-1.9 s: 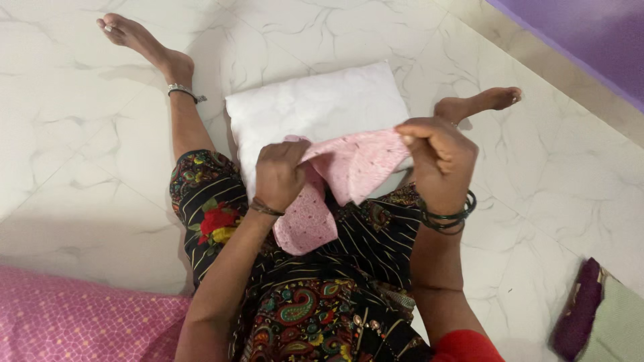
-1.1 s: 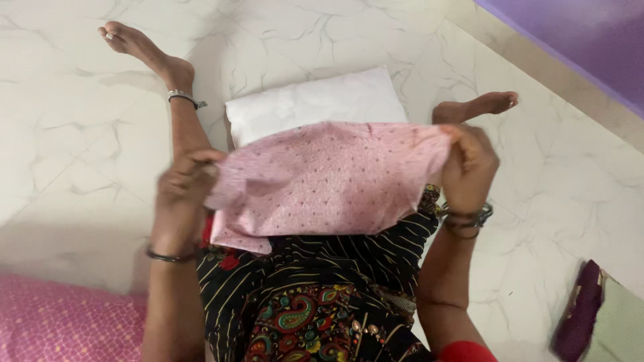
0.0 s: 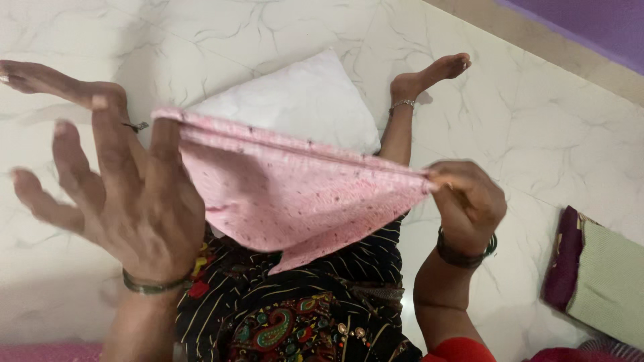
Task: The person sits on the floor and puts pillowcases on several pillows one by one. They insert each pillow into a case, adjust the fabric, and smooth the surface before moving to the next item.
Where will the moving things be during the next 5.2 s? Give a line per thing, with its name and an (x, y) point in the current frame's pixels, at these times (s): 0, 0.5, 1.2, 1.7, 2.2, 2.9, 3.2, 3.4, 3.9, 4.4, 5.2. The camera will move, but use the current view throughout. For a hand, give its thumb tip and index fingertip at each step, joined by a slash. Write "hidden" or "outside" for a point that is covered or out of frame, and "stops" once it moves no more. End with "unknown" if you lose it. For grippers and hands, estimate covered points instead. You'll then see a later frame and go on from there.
light pink dotted pillowcase: (292, 191) (349, 46) (273, 130) (274, 134) (277, 133) (290, 179) (270, 93) (275, 90) (278, 125) (279, 145) (292, 154)
white pillow: (287, 109) (287, 109) (287, 109) (287, 109) (287, 109) (287, 109) (287, 109) (287, 109) (274, 142) (280, 157) (283, 160)
left hand: (159, 142)/(175, 113) (187, 29)/outside (243, 203)/(233, 205) (235, 202)/(232, 205) (245, 207)/(241, 211) (127, 148)/(123, 135) (123, 131)/(118, 130) (193, 168)/(192, 163) (210, 211)/(194, 177) (210, 178)/(175, 163) (248, 141)/(234, 117)
right hand: (429, 174)/(429, 168) (433, 124)/(423, 115) (352, 143)/(352, 137) (368, 127)/(371, 128) (361, 144)/(364, 146) (413, 73)/(410, 65) (418, 54)/(417, 47) (391, 104)/(389, 101) (374, 141)/(378, 125) (355, 168)/(367, 151) (265, 156)/(259, 143)

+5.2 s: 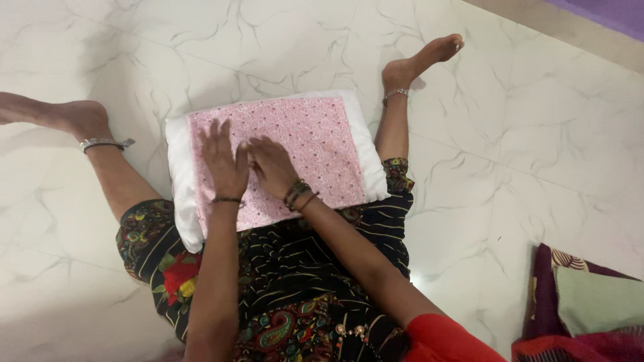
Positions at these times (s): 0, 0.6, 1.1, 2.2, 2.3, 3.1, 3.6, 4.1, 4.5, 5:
light pink dotted pillowcase: (287, 156) (272, 160) (274, 167) (279, 151) (274, 158) (276, 96) (298, 134) hidden (633, 249) (507, 261)
white pillow: (275, 166) (275, 165) (279, 167) (272, 156) (272, 162) (274, 101) (292, 144) hidden (603, 249) (476, 263)
left hand: (241, 147)/(224, 123) (241, 150)/(207, 134) (243, 154)/(214, 135) (241, 178)/(209, 153) (270, 207)/(250, 177) (258, 204)/(245, 173) (236, 236)/(235, 224) (229, 237)/(232, 228) (228, 238)/(229, 228) (34, 205)/(43, 203)
right hand: (259, 161)/(253, 148) (323, 121)/(341, 101) (291, 121)/(295, 103) (348, 150)/(359, 132) (312, 185)/(315, 160) (302, 131)/(321, 139) (317, 150)/(303, 147) (529, 215)/(507, 186) (515, 243)/(557, 252) (459, 188)/(490, 180)

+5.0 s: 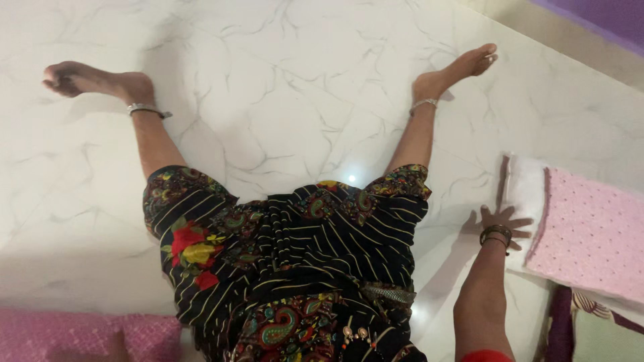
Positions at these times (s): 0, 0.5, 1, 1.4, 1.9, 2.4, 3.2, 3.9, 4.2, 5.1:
magenta patterned pillowcase: (80, 337) (80, 337) outside outside (263, 113) (359, 163) (291, 129) (288, 122) (285, 118) (260, 128)
left hand: (86, 145)/(93, 147) (140, 176)/(137, 178) outside outside (214, 199)/(218, 189) (282, 229)/(292, 232) (264, 195)/(249, 181) (265, 204)/(252, 184) (273, 206)/(271, 198) (236, 201)/(239, 193)
right hand: (479, 202)/(513, 199) (359, 161)/(366, 145) (336, 181)/(337, 170) (337, 179)/(337, 170) (352, 164)/(353, 154) (389, 163)/(367, 151) (378, 163)/(354, 151) (370, 182)/(356, 174) (368, 185)/(403, 170) (364, 181)/(355, 163)

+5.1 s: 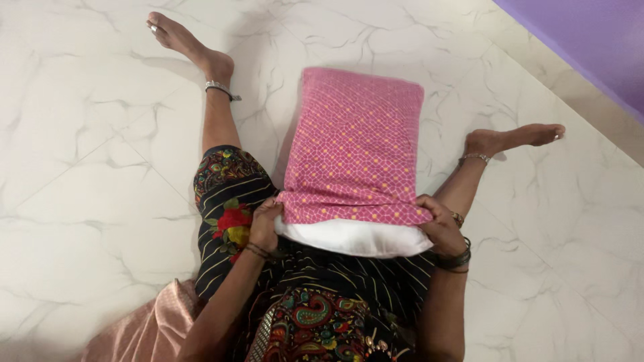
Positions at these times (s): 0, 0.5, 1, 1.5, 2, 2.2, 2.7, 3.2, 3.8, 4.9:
magenta patterned pillowcase: (354, 151) (374, 174) (374, 215) (372, 211) (369, 210) (343, 165) (376, 222) (337, 165) (306, 182) (415, 172)
white pillow: (354, 237) (392, 125) (423, 180) (480, 196) (473, 200) (432, 194) (334, 171) (192, 192) (181, 192) (313, 125)
left hand: (282, 205)/(287, 199) (296, 115)/(302, 115) (299, 105)/(304, 101) (367, 134)/(371, 122) (338, 161)/(355, 154) (341, 186)/(332, 151) (258, 154)/(247, 140) (302, 208)/(280, 184) (101, 209)/(140, 202) (302, 169)/(303, 178)
right hand: (419, 222)/(414, 202) (475, 145)/(475, 126) (490, 248)/(581, 216) (387, 175)/(415, 149) (554, 201)/(576, 218) (455, 172)/(472, 175) (414, 206)/(441, 155) (316, 218)/(330, 172) (398, 201)/(400, 196) (454, 200)/(445, 187)

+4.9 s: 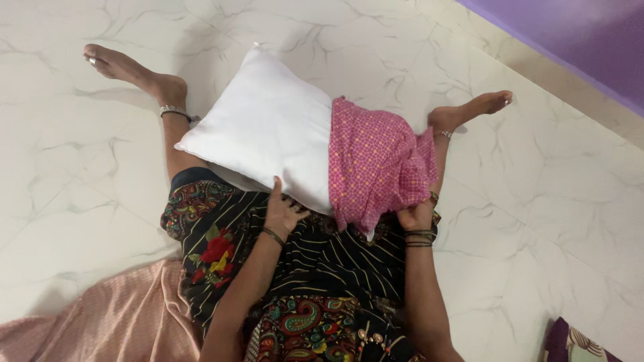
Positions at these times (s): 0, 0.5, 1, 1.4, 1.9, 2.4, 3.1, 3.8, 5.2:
magenta patterned pillowcase: (377, 163) (399, 165) (481, 175) (429, 133) stops
white pillow: (277, 131) (274, 118) (257, 142) (263, 134) (310, 150) (307, 153) (299, 150) (317, 200) (343, 134)
left hand: (273, 177)/(277, 185) (246, 145)/(240, 148) (224, 164)/(208, 162) (270, 230)/(252, 216) (254, 204)/(257, 203) (239, 226)/(245, 229) (196, 209)/(198, 212) (316, 162)/(306, 140) (168, 145)/(182, 128)
right hand: (425, 181)/(415, 170) (508, 205)/(503, 186) (523, 145)/(520, 134) (353, 164)/(356, 157) (309, 232)/(312, 232) (411, 150)/(412, 149) (416, 161)/(410, 163) (316, 166)/(317, 147) (506, 162)/(499, 160)

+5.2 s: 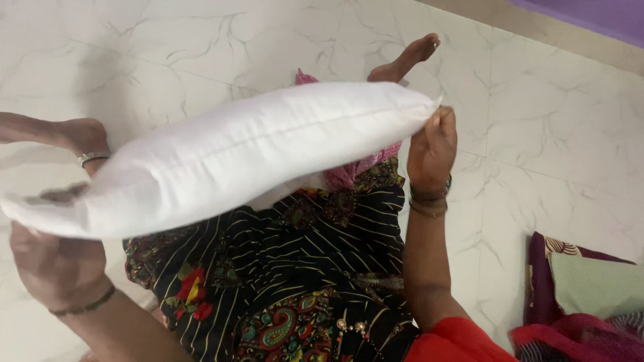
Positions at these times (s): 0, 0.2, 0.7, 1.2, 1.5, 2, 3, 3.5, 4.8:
magenta patterned pillowcase: (357, 169) (357, 169) (357, 169) (357, 169) (357, 169) (357, 169) (348, 108) (381, 115) (259, 195)
white pillow: (252, 151) (268, 205) (266, 210) (267, 207) (260, 202) (268, 195) (271, 203) (277, 200) (256, 216)
left hand: (52, 230)/(65, 205) (96, 276)/(118, 252) (253, 192)/(234, 172) (156, 217)/(131, 215) (168, 228)/(163, 232) (160, 215)/(156, 218) (197, 189)/(173, 181) (200, 191)/(178, 184) (260, 263)/(266, 255)
right hand: (431, 123)/(423, 122) (401, 178)/(397, 179) (266, 190)/(266, 165) (339, 150)/(354, 138) (347, 145)/(354, 150) (364, 151)/(369, 156) (365, 148)/(379, 128) (434, 101)/(430, 92) (298, 150)/(304, 139)

